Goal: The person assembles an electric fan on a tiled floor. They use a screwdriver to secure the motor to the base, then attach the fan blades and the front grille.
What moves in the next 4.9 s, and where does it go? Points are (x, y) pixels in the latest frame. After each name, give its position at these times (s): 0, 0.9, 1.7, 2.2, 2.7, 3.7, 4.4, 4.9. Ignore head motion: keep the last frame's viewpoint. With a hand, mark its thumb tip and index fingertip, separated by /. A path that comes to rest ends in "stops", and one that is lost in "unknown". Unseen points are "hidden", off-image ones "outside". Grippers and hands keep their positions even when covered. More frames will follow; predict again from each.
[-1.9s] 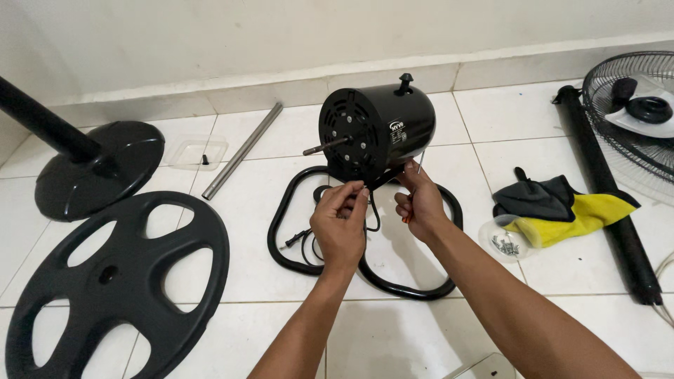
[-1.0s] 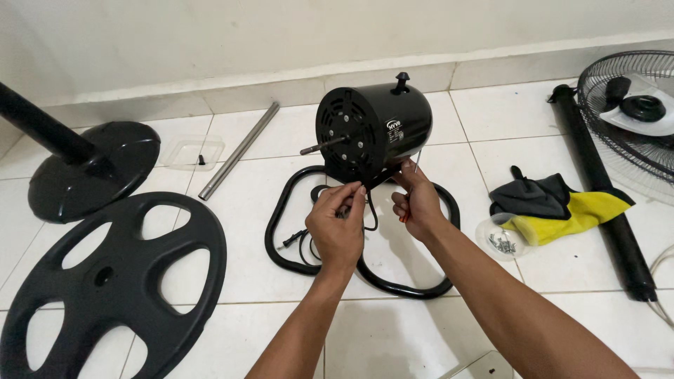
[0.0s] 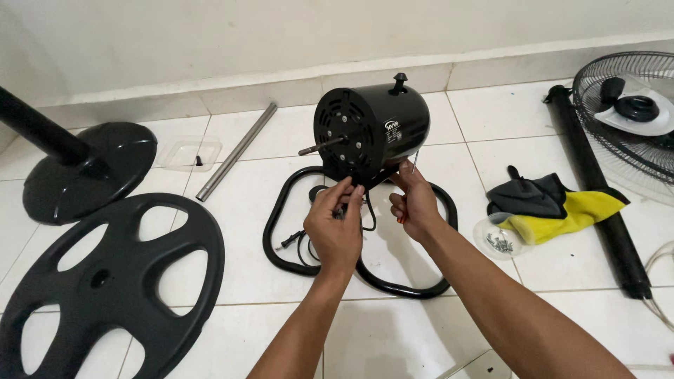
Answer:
black fan motor on tubular stand: (366, 158) (365, 159) (368, 161) (335, 171) (326, 189) (327, 199) (327, 195) (327, 193)
orange-handled screwdriver: (406, 196) (405, 197) (390, 238) (395, 237) (424, 196) (437, 212) (432, 213) (433, 206)
left hand: (360, 191)/(354, 182) (359, 190)/(353, 181) (349, 205)/(356, 201) (353, 216)/(334, 207) (400, 232)/(351, 216) (318, 143)/(270, 115) (318, 133)/(287, 117) (317, 133)/(287, 117)
right hand: (406, 161)/(390, 159) (402, 161)/(388, 161) (357, 256)/(369, 246) (369, 259)/(378, 253) (421, 214)/(428, 201) (456, 233)/(448, 216) (449, 232)/(442, 214) (447, 223)/(440, 207)

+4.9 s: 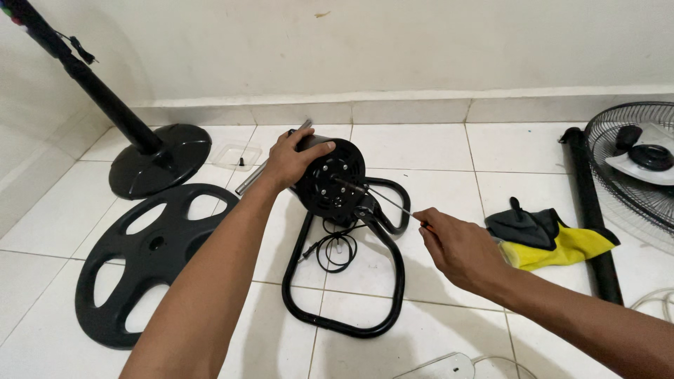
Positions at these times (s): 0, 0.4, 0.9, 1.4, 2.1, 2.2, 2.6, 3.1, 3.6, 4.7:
orange-handled screwdriver: (412, 216) (412, 212) (416, 207) (417, 208) (418, 200) (419, 201) (420, 201) (413, 198) (410, 203) (410, 203)
right hand: (421, 230)/(418, 218) (415, 222)/(422, 214) (424, 214)/(434, 217) (423, 209)/(429, 230) (430, 198)/(427, 222) (428, 201)/(432, 217) (430, 196)/(430, 209) (419, 194)/(414, 207) (418, 209)/(407, 211) (420, 211)/(414, 202)

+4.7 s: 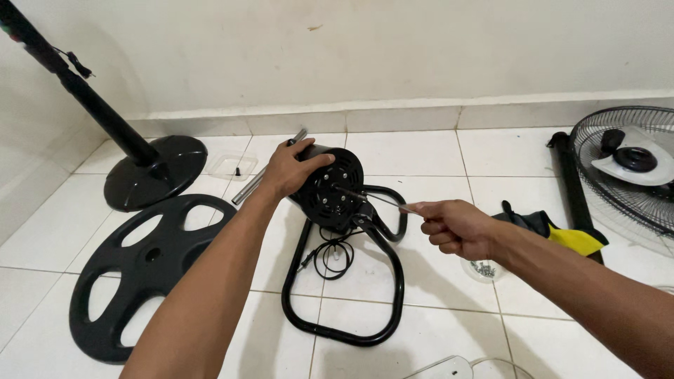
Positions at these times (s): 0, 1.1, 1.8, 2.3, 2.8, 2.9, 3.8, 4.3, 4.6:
orange-handled screwdriver: (406, 208) (385, 179) (473, 221) (524, 250) (509, 253) (508, 253) (505, 255) stops
left hand: (330, 160)/(311, 145) (325, 156)/(310, 140) (312, 135)/(295, 138) (481, 258)/(481, 249) (477, 264)/(478, 256) (480, 270)/(482, 259) (475, 274)/(481, 268) (483, 270)/(482, 270) (476, 272)/(477, 267)
right hand: (416, 216)/(410, 207) (374, 195)/(368, 192) (479, 232)/(481, 233) (525, 269)/(534, 268) (504, 267)/(511, 264) stops

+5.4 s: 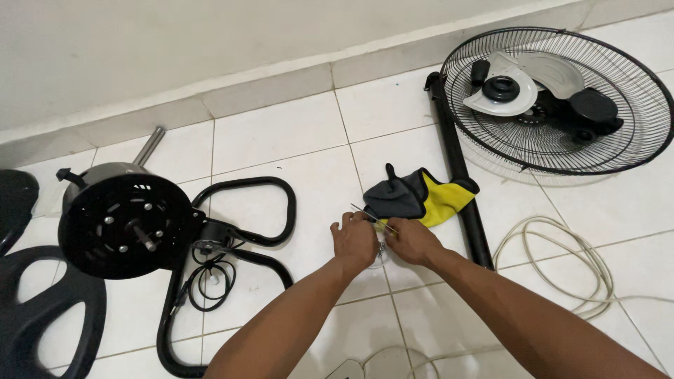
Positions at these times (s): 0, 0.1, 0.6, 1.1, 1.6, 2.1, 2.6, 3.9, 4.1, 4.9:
black fan motor on tubular stand: (143, 238) (143, 238) (143, 238) (143, 238) (147, 233) (153, 222) (187, 209) (147, 228) stops
orange-handled screwdriver: (386, 226) (386, 226) (357, 203) (247, 228) (215, 233) (182, 267) (187, 273) (168, 246) stops
small metal screw: hidden hidden (335, 227) (214, 264) (199, 247) (166, 261) hidden hidden hidden hidden
left hand: (373, 244)/(371, 235) (373, 244)/(370, 238) (336, 229)/(332, 225) (209, 279)/(204, 263) (191, 265)/(199, 248) (183, 259)/(193, 244) (199, 228)/(207, 230) (183, 244)/(190, 240) (181, 246)/(197, 241) (180, 247)/(199, 240)
right hand: (386, 236)/(391, 234) (384, 237)/(390, 232) (344, 219)/(344, 228) (239, 253)/(241, 258) (198, 256)/(203, 247) (180, 273)/(180, 264) (194, 276)/(188, 266) (166, 256)/(168, 252) (162, 255)/(175, 257) (167, 257)/(171, 251)

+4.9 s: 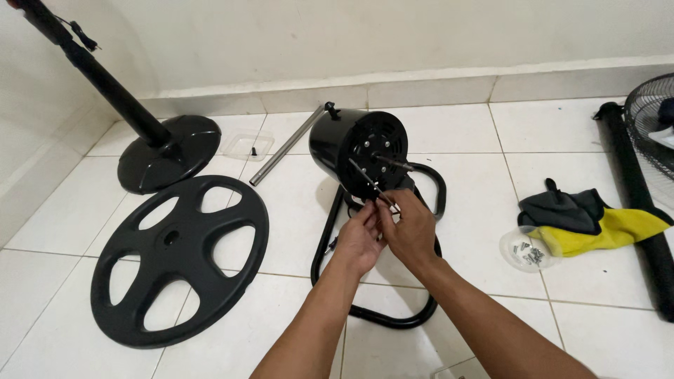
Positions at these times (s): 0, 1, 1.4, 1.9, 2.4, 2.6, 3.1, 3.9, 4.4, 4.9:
black fan motor on tubular stand: (364, 174) (367, 172) (366, 173) (365, 173) (366, 171) (365, 172) (373, 173) (371, 177) (365, 194) (371, 189)
orange-handled screwdriver: (382, 194) (392, 183) (393, 182) (393, 180) (392, 180) (390, 179) (446, 223) (450, 275) hidden hidden
left hand: (369, 201)/(381, 201) (369, 200)/(380, 202) (370, 200)/(382, 201) (370, 200)/(387, 196) (372, 198)/(394, 193) (371, 197)/(394, 194) (376, 199)/(390, 204) (329, 268)/(322, 249) (400, 317)/(363, 264) (366, 223)/(284, 174)
right hand: (380, 202)/(383, 197) (381, 200)/(383, 203) (380, 203)/(384, 202) (381, 201)/(384, 203) (376, 198)/(383, 203) (380, 201)/(382, 203) (436, 224)/(442, 220) (433, 284)/(448, 281) (459, 236)/(466, 225) (428, 233)/(451, 188)

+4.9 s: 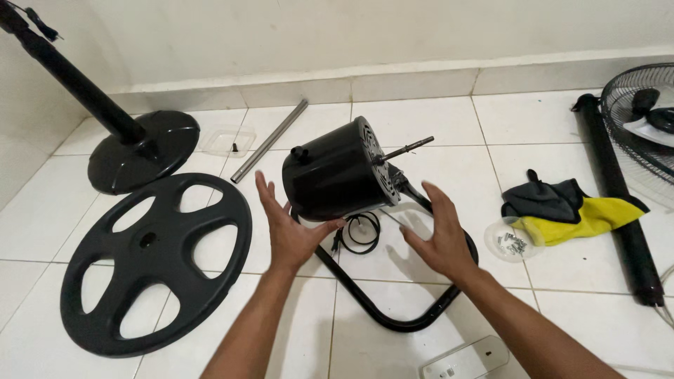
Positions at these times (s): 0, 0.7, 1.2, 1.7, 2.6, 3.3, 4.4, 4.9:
black fan motor on tubular stand: (348, 187) (382, 150) (372, 158) (372, 154) (375, 156) (350, 184) stops
orange-handled screwdriver: hidden (401, 229) (401, 229) (401, 229) (401, 229) (401, 229) (409, 237) (556, 238)
left hand: (343, 222)/(257, 175) (387, 153)/(325, 62) (392, 204)/(319, 147) (389, 186)/(321, 149) (391, 184)/(325, 153) (376, 174)/(293, 133) (318, 188)/(271, 164) (412, 220)/(396, 191)
right hand: (405, 229)/(426, 184) (403, 202)/(393, 172) (409, 187)/(398, 170) (406, 182)/(387, 181) (403, 187)/(401, 178) (420, 207)/(420, 173) (418, 252)/(413, 242) (568, 244)/(576, 240)

